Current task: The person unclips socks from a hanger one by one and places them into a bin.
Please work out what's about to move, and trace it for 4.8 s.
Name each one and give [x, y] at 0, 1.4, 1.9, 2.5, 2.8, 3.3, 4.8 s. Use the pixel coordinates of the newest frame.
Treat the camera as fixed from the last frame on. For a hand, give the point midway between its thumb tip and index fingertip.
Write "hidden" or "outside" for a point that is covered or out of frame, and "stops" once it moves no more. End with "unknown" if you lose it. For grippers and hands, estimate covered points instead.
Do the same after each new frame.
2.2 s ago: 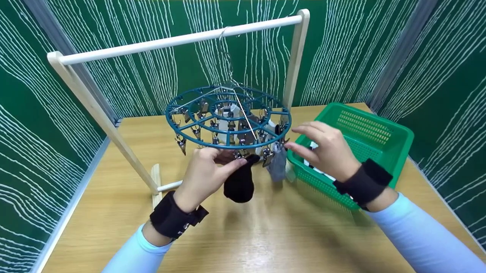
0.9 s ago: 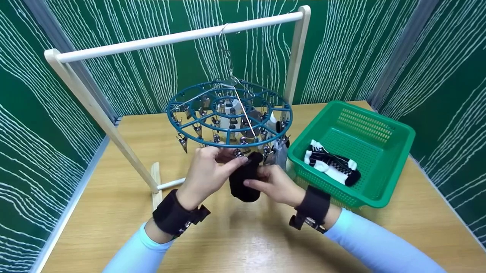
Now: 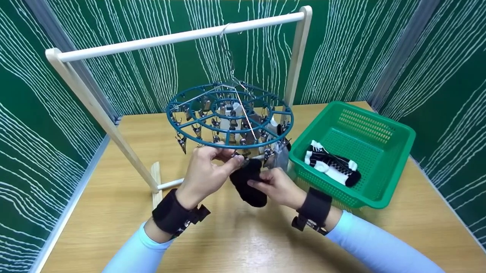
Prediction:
black sock: [248, 184] [291, 175] [317, 147] [336, 128] [336, 130] [328, 149] [322, 156]
right hand: [266, 186] [300, 165] [326, 137] [344, 119] [350, 120] [350, 142] [322, 120]

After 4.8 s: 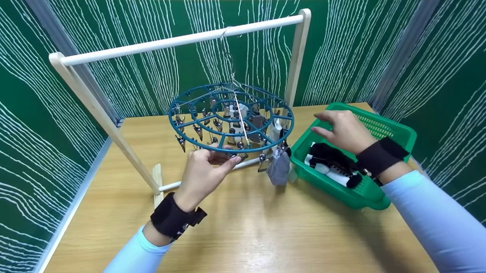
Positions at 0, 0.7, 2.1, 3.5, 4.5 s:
left hand: [247, 154] [245, 158] [234, 144] [199, 134] [249, 160]
right hand: [322, 122] [297, 121] [295, 118] [291, 126] [288, 132]

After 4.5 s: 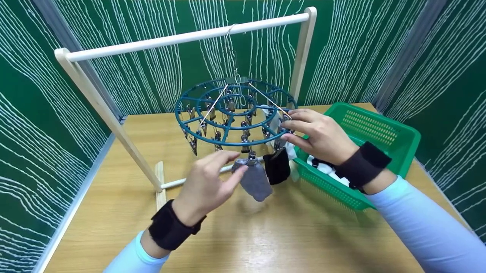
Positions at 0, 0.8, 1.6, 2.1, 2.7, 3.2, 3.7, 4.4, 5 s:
gray sock: [255, 180] [255, 180] [255, 180] [255, 180] [248, 183] [250, 183] [254, 183] [252, 184] [279, 190]
left hand: [252, 160] [265, 157] [262, 158] [260, 159] [261, 157] [261, 157] [258, 159] [254, 158] [254, 158]
right hand: [292, 132] [290, 133] [300, 143] [285, 175] [267, 183] [258, 188] [266, 186] [273, 190] [289, 178]

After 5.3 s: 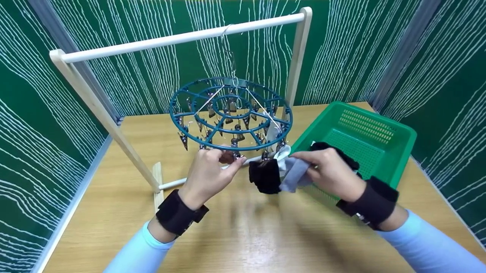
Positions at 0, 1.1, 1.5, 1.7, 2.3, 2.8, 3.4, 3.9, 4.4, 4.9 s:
gray sock: [295, 173] [336, 134] [335, 144] [332, 150] [325, 158] [334, 160] stops
left hand: [252, 158] [252, 159] [252, 159] [252, 159] [250, 158] [248, 158] [247, 157] [246, 157] [240, 159] [230, 153]
right hand: [306, 161] [355, 125] [356, 135] [351, 140] [343, 155] [339, 141] [315, 124] [294, 127] stops

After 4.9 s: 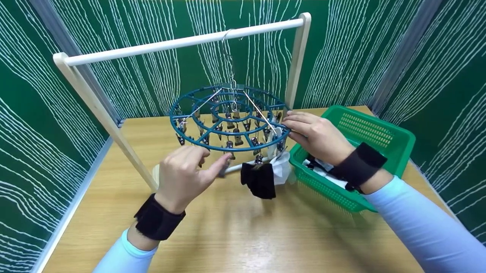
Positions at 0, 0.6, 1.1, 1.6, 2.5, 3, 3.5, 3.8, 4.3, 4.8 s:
black sock: [259, 180] [259, 180] [259, 180] [259, 180] [259, 180] [259, 180] [259, 180] [259, 180] [250, 183] [248, 183]
left hand: [229, 157] [229, 145] [220, 144] [217, 142] [251, 164] [254, 167] [254, 167] [254, 165] stops
right hand: [295, 128] [293, 129] [291, 130] [288, 133] [288, 134] [288, 136] [293, 152] [282, 175] [264, 191] [266, 186]

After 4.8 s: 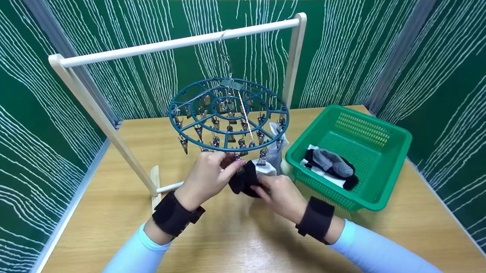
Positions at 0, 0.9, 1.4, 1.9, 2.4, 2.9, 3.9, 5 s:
black sock: [245, 180] [247, 184] [263, 189] [289, 159] [315, 125] [323, 121] [317, 149] [320, 147]
left hand: [250, 162] [246, 160] [244, 160] stops
right hand: [264, 186] [274, 188] [286, 178] [315, 149] [339, 119] [350, 120] [340, 152] [326, 123]

